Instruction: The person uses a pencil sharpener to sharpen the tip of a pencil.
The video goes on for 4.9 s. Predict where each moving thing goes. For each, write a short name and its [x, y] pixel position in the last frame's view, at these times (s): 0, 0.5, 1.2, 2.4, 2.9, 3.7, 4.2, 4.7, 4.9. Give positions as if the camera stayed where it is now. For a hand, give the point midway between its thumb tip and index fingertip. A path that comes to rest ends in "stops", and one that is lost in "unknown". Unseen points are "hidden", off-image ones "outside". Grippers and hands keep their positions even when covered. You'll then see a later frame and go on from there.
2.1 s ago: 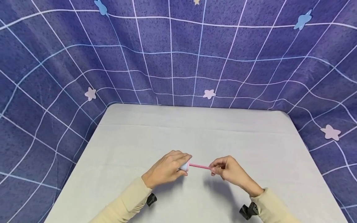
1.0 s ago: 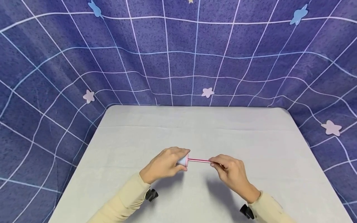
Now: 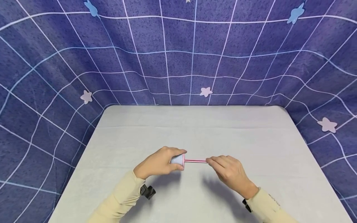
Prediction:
light blue and pink pencil sharpener: [178, 160] [181, 164] [183, 161] [184, 167] [186, 171] [181, 162] [183, 164] [184, 168] [180, 163]
red striped pencil: [203, 162] [205, 164] [205, 160] [206, 166] [207, 172] [205, 161] [205, 163] [205, 166] [204, 162]
left hand: [181, 160] [184, 163] [185, 159] [186, 166] [187, 171] [184, 161] [186, 164] [186, 166] [184, 162]
right hand: [205, 161] [204, 164] [205, 162] [206, 168] [206, 175] [207, 161] [205, 164] [204, 170] [204, 163]

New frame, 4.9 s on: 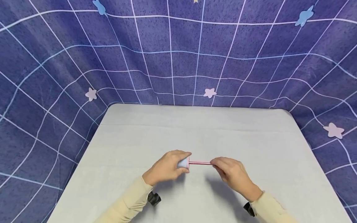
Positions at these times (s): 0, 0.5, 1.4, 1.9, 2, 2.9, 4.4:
light blue and pink pencil sharpener: [184, 163] [180, 161] [184, 160] [177, 160] [177, 159] [181, 161] [182, 165]

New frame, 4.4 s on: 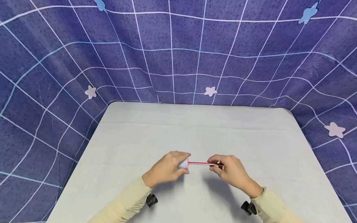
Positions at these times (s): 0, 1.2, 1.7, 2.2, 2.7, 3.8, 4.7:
light blue and pink pencil sharpener: [183, 164] [188, 171] [179, 164] [185, 175] [188, 176] [187, 165] [180, 148]
red striped pencil: [205, 164] [208, 170] [204, 166] [208, 176] [208, 175] [207, 161] [201, 149]
left hand: [187, 164] [190, 169] [184, 165] [189, 175] [190, 174] [188, 161] [185, 147]
right hand: [204, 167] [208, 172] [205, 166] [206, 175] [206, 177] [205, 163] [204, 147]

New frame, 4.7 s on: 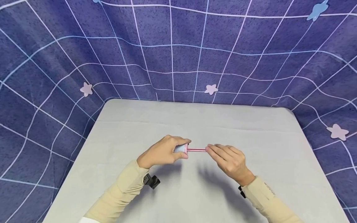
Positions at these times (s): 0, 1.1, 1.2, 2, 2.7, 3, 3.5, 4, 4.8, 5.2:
light blue and pink pencil sharpener: [181, 149] [178, 149] [177, 150] [185, 161] [178, 154] [185, 163] [179, 160] [182, 162] [179, 159] [184, 162]
red striped pencil: [204, 151] [202, 149] [201, 152] [205, 162] [202, 155] [206, 162] [203, 161] [205, 162] stops
left hand: [186, 148] [184, 149] [182, 150] [187, 156] [183, 156] [187, 161] [185, 161] [187, 163] [184, 159] [188, 162]
right hand: [206, 149] [202, 150] [204, 151] [203, 164] [200, 157] [205, 164] [205, 159] [203, 161] [205, 158] [206, 159]

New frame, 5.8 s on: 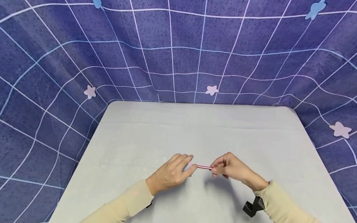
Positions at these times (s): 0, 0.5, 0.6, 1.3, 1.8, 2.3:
light blue and pink pencil sharpener: [189, 166] [181, 157] [181, 157] [188, 161] [176, 151] [178, 148]
red striped pencil: [209, 168] [205, 159] [205, 159] [213, 166] [220, 159] [224, 158]
left hand: [190, 165] [186, 158] [187, 158] [188, 157] [178, 150] [176, 149]
right hand: [206, 171] [207, 156] [206, 157] [212, 171] [219, 165] [218, 163]

